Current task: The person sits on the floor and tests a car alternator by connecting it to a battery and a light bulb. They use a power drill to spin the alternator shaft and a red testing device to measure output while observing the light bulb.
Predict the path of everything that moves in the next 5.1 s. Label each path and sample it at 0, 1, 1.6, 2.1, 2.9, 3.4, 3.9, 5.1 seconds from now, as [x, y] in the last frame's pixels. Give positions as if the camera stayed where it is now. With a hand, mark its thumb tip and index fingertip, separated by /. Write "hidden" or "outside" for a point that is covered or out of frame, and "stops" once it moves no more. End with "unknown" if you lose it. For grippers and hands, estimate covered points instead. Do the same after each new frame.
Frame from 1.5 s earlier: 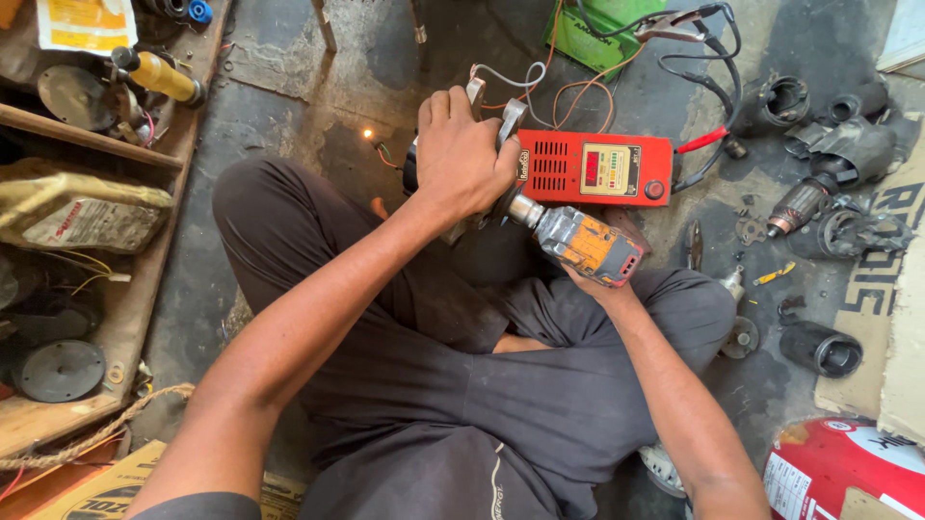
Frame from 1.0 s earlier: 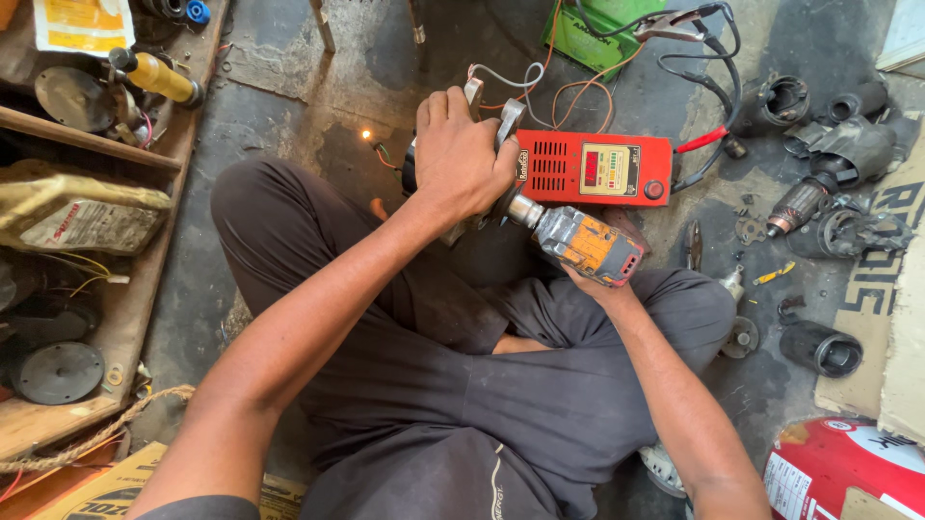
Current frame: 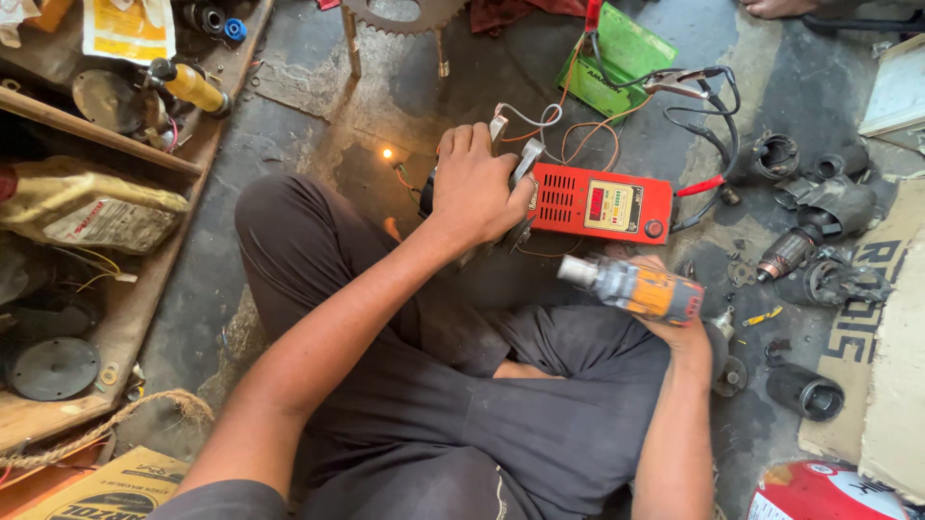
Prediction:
orange and grey cordless impact drill: [646, 290] [684, 285] stops
car alternator: [477, 199] [490, 204] [490, 205] [503, 198] [464, 201] [472, 201] [470, 199] [490, 203]
small test bulb with wires: [387, 153] [390, 156] [390, 114] [468, 93] [447, 107] [510, 106] [505, 115] [526, 146]
left hand: [528, 181]/[510, 164] [474, 239]/[463, 241] [497, 274]/[473, 217] [481, 255]/[441, 180] [472, 253]/[437, 172] [473, 252]/[439, 173] [475, 250]/[440, 172] [482, 244]/[471, 145]
right hand: [618, 305]/[628, 269] [510, 145]/[551, 159] [562, 197]/[566, 180] [553, 211]/[550, 199] [448, 181]/[456, 163] [470, 164]/[478, 161] [460, 165]/[470, 164] [538, 246]/[555, 226]

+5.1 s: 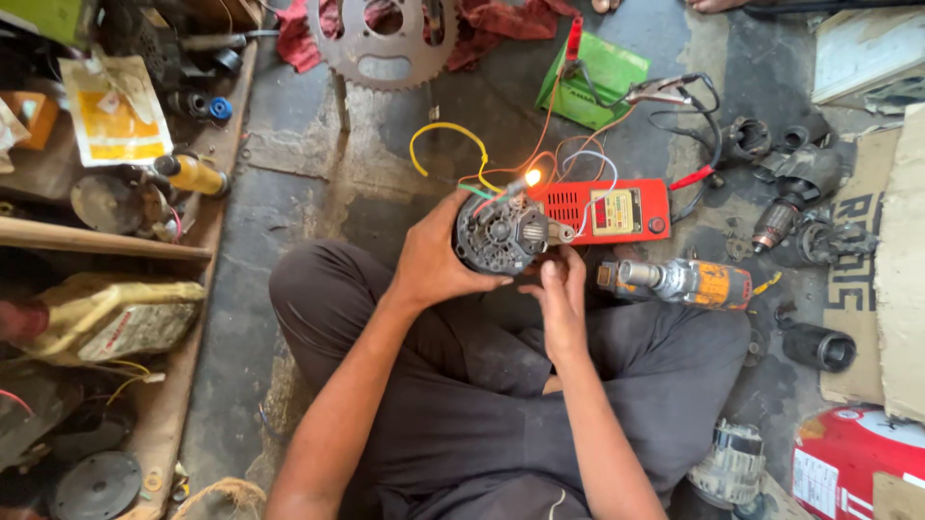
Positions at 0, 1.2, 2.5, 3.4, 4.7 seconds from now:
orange and grey cordless impact drill: [699, 283] [699, 283] [699, 283] [660, 273] [614, 301]
small test bulb with wires: [532, 178] [424, 140] [436, 159] [427, 178] [427, 178]
left hand: [506, 277]/[478, 185] [472, 235]/[459, 212] [500, 249]/[446, 194] [547, 204]/[486, 119] [550, 201]/[483, 120]
right hand: [553, 266]/[562, 242] [546, 218]/[567, 198] [512, 290]/[553, 230] [619, 292]/[621, 255] [583, 302]/[584, 280]

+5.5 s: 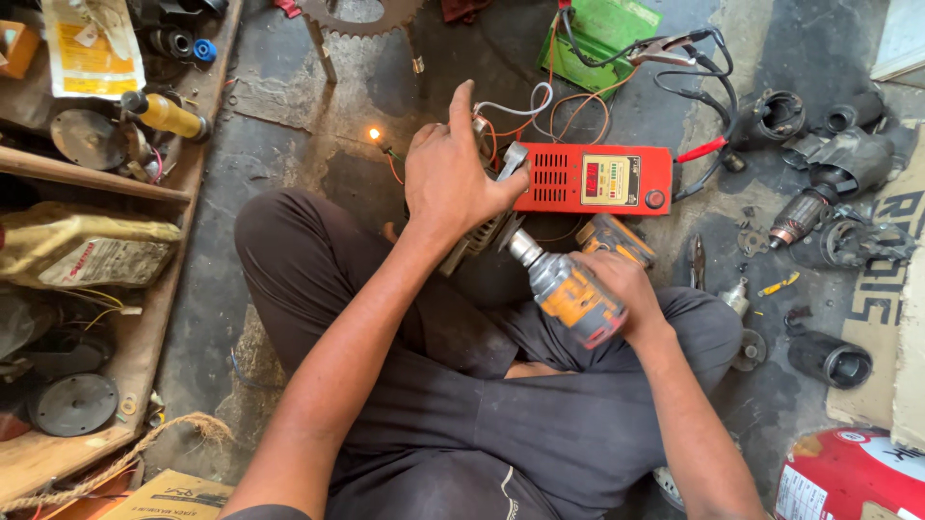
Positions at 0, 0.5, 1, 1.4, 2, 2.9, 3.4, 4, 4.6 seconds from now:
orange and grey cordless impact drill: [574, 298] [570, 300] [571, 294] [570, 294] [587, 278] stops
right hand: [575, 287]/[572, 257] [577, 280]/[570, 256] [550, 300]/[555, 267] [548, 293]/[552, 269] [556, 282]/[560, 263] stops

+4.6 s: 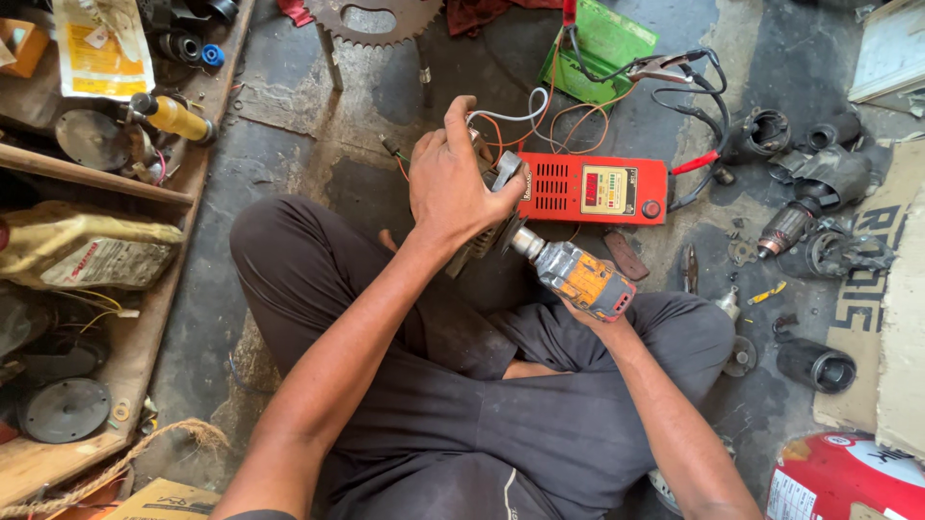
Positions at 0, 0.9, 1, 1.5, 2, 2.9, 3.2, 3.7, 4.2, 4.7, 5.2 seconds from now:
orange and grey cordless impact drill: [584, 279] [583, 279] [583, 278] [583, 278] [583, 278] [575, 287] [576, 286] [588, 277] [732, 250] [769, 152] [769, 91]
left hand: [521, 171]/[465, 93] [518, 171]/[466, 95] [519, 170]/[464, 95] [518, 171]/[466, 95] [520, 171]/[466, 95] [523, 175]/[477, 96] [523, 175]/[477, 104] [519, 187]/[472, 113] [519, 186]/[475, 109] [531, 184]/[474, 102] [502, 154]/[465, 93]
right hand: [552, 283]/[556, 265] [551, 283]/[557, 264] [552, 283]/[558, 264] [553, 283]/[557, 265] [553, 282]/[557, 264] [547, 286]/[547, 268] [548, 286]/[552, 268] [559, 288]/[570, 266] [669, 244]/[701, 214] [689, 156]/[737, 130] [675, 106]/[740, 57]

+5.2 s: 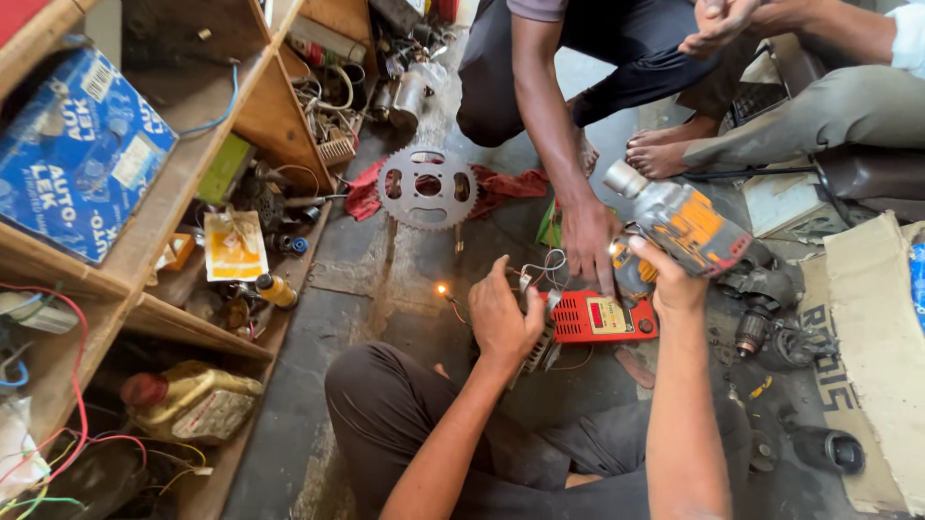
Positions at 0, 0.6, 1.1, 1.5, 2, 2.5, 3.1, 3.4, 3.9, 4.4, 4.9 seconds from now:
orange and grey cordless impact drill: [687, 228] [690, 106] hidden hidden hidden hidden hidden hidden hidden hidden hidden
car alternator: [520, 329] [527, 334] [518, 343] [526, 331] [524, 327] [524, 334] [531, 339] [523, 353] [514, 382] stops
small test bulb with wires: [441, 290] [441, 290] [441, 290] [468, 258] [528, 263] [560, 290] [565, 292] [551, 303] [540, 344] [543, 339] [549, 342]
left hand: [534, 288]/[503, 254] [483, 310]/[474, 297] [499, 339]/[488, 338] [521, 369]/[484, 319] [514, 365]/[488, 308] [526, 379]/[492, 300] [537, 384]/[496, 315] [532, 395]/[490, 327] [517, 422]/[485, 345] stops
right hand: [635, 244]/[662, 213] [574, 292]/[589, 285] [545, 313]/[560, 306] [581, 347]/[591, 327] [551, 363]/[557, 349] [539, 383]/[545, 372] [572, 335]/[556, 327] [565, 348]/[546, 340] [599, 379]/[593, 379] [632, 242]/[653, 217] [644, 245]/[655, 230]

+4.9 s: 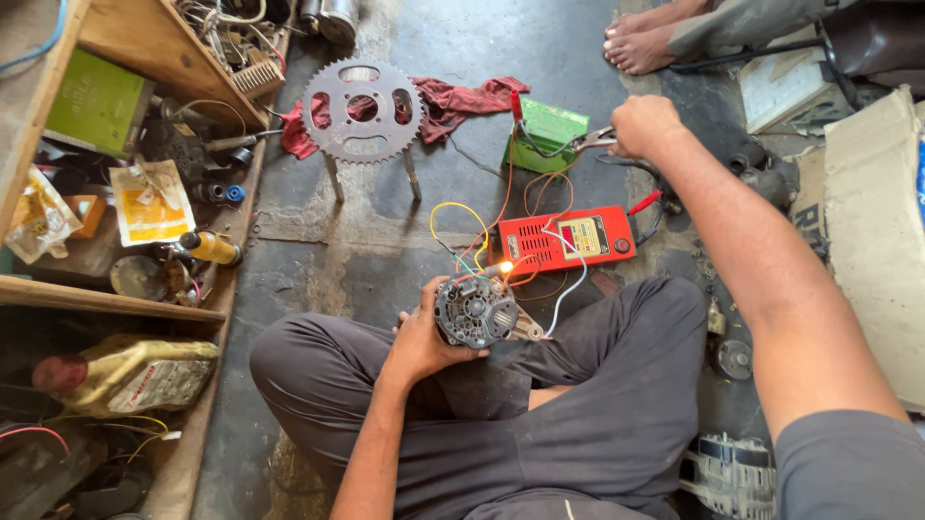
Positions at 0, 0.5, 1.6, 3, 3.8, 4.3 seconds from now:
bare metal tester clamp: [598, 139] [616, 179] hidden hidden hidden hidden
red-handled tester clamp: [516, 107] [516, 107] [517, 91] [510, 85] [615, 262] [597, 244]
right hand: [612, 153]/[624, 134] [637, 197]/[633, 166] [506, 115]/[515, 98] [503, 108]/[508, 101] [614, 271]/[617, 244] [605, 270]/[604, 229]

